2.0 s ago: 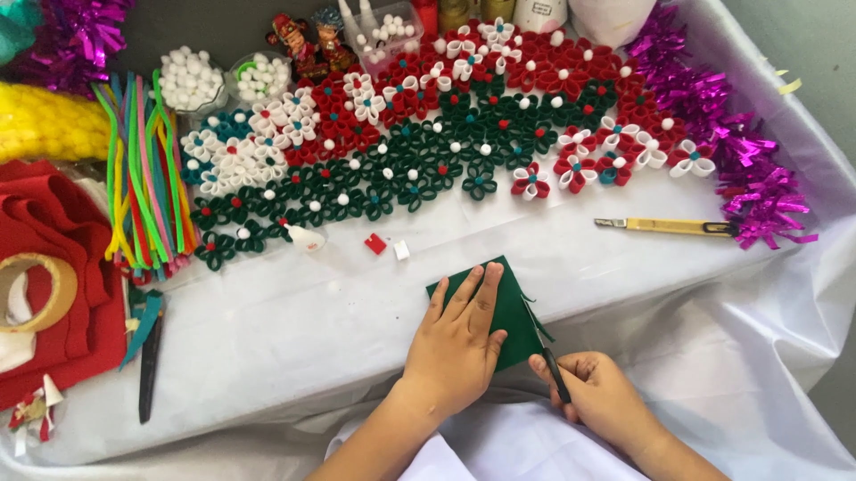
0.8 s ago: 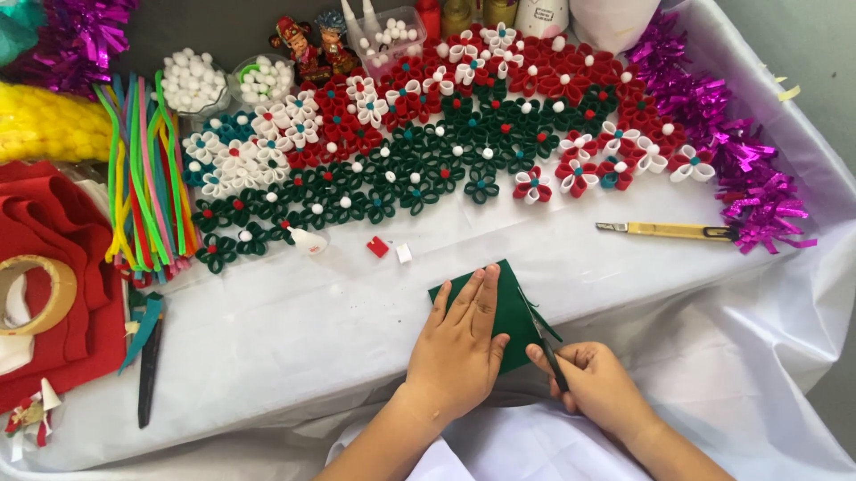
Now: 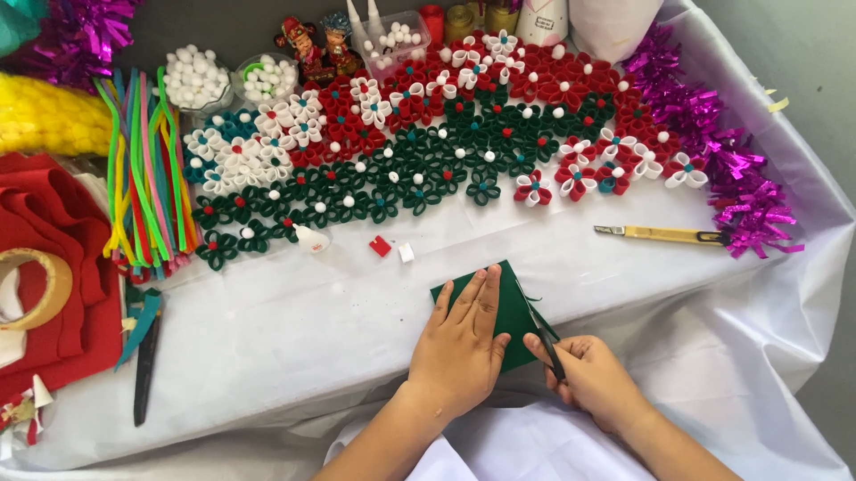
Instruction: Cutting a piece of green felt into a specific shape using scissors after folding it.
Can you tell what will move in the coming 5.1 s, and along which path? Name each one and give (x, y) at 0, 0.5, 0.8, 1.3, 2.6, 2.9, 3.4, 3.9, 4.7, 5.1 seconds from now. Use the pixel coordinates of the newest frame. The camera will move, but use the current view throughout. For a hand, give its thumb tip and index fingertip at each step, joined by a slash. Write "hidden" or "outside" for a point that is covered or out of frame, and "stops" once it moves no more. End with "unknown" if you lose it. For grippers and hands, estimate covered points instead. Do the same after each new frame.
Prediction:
folded green felt square: (492, 317) (491, 323) (493, 332) (498, 339) (566, 447) (575, 469) (569, 475) (567, 472) stops
black-handled scissors: (546, 345) (549, 348) (550, 355) (550, 353) (613, 417) (618, 421) (610, 424) (607, 422) (603, 426) (647, 415)
left hand: (505, 334)/(495, 272) (486, 305)/(452, 230) (486, 309)/(463, 250) (509, 313)/(484, 243) (569, 428)/(552, 308) (575, 448)/(556, 317) (577, 451)/(555, 317) (575, 450)/(555, 314) (575, 457)/(556, 316) (568, 447)/(541, 310)
right hand: (525, 335)/(555, 381) (531, 343)/(560, 382) (529, 350)/(559, 383) (530, 352)/(565, 383) (590, 453)/(659, 431) (597, 465)/(662, 432) (585, 454)/(661, 434) (581, 452)/(657, 427) (577, 459)/(649, 429) (625, 453)/(639, 416)

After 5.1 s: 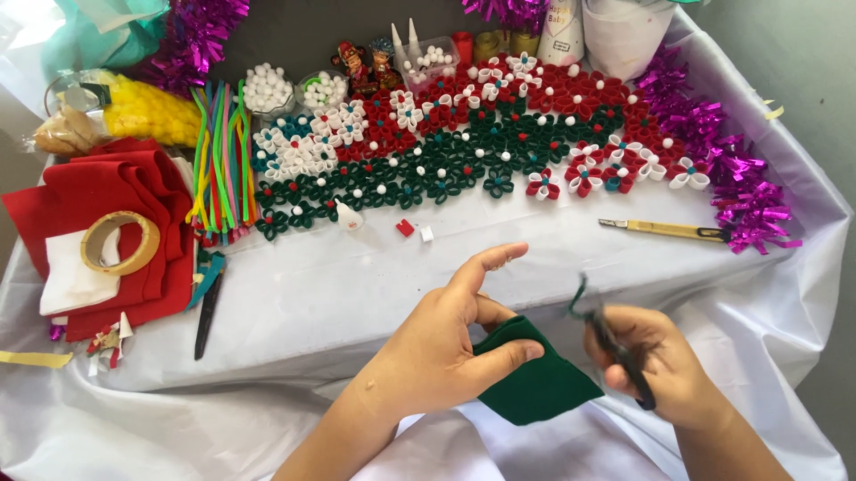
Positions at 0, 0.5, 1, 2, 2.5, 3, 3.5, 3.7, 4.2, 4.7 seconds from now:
folded green felt square: (532, 373) (513, 325) (502, 344) (506, 373) (480, 387) (483, 390) (482, 389) (483, 388) (488, 391) (494, 394)
black-handled scissors: (618, 353) (623, 325) (635, 328) (670, 366) (631, 359) (624, 362) (622, 361) (618, 360) (608, 362) (600, 365)
left hand: (536, 351)/(525, 250) (485, 313)/(439, 226) (493, 323)/(442, 233) (516, 370)/(459, 227) (493, 366)/(446, 226) (497, 371)/(448, 229) (494, 366)/(447, 230) (494, 366)/(447, 230) (500, 371)/(455, 231) (507, 377)/(464, 235)
right hand: (593, 378)/(615, 360) (546, 339)/(592, 307) (555, 336)/(579, 319) (570, 354)/(628, 332) (606, 412)/(666, 364) (602, 416)/(666, 365) (603, 411)/(675, 361) (602, 409)/(674, 362) (589, 414)/(665, 358) (581, 417)/(655, 359)

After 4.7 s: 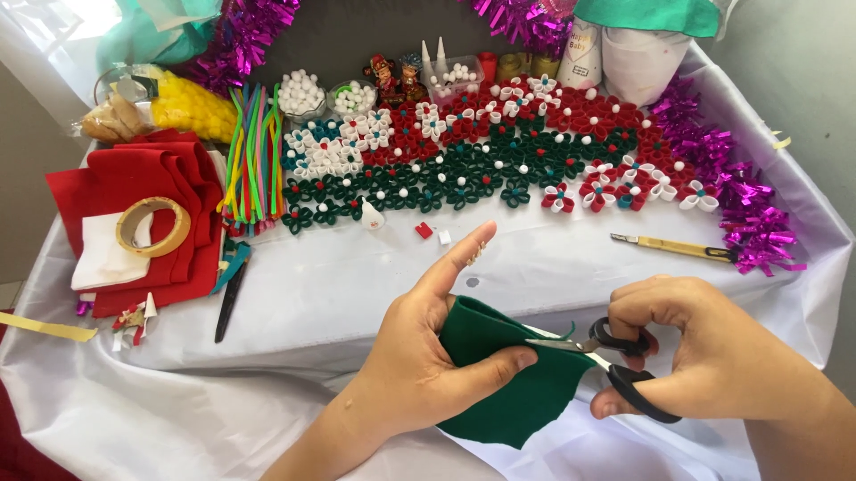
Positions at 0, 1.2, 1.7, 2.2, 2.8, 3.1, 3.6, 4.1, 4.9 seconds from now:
folded green felt square: (511, 373) (511, 372) (509, 370) (509, 370) (459, 324) (408, 291) (399, 294) stops
black-handled scissors: (609, 359) (589, 355) (590, 354) (579, 350) (636, 367) (572, 369) (585, 353) (585, 288) (621, 329)
small curled green felt sliver: hidden hidden hidden hidden (572, 274) (572, 274) (572, 274) (575, 284) (579, 362)
left hand: (526, 355)/(490, 226) (529, 362)/(490, 225) (528, 357)/(485, 225) (527, 358)/(483, 225) (444, 288)/(405, 213) (397, 268)/(350, 216) (361, 282)/(320, 236) (352, 285)/(321, 251) (498, 414)/(512, 354)
right hand: (589, 407)/(661, 355) (570, 403)/(642, 354) (570, 402)/(638, 355) (563, 397)/(636, 355) (633, 394)/(633, 370) (586, 388)/(564, 348) (607, 374)/(579, 337) (582, 306)/(591, 278) (608, 354)/(605, 299)

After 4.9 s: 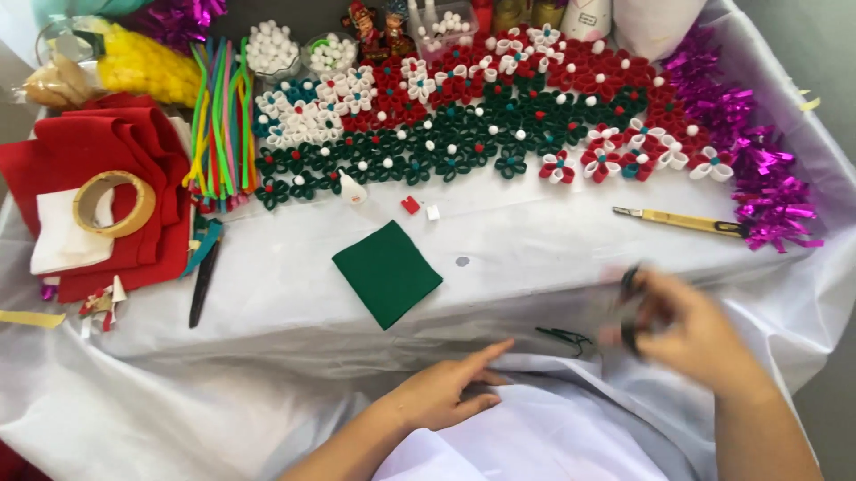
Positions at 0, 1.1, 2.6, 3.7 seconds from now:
black-handled scissors: (626, 310) (567, 244) stops
left hand: (493, 400)/(508, 337) (488, 428)/(516, 366) (394, 346)/(374, 285) (369, 291)/(305, 237)
right hand: (611, 336)/(610, 278) (554, 362)/(537, 317) (793, 150)/(818, 132) (443, 326)/(442, 269)

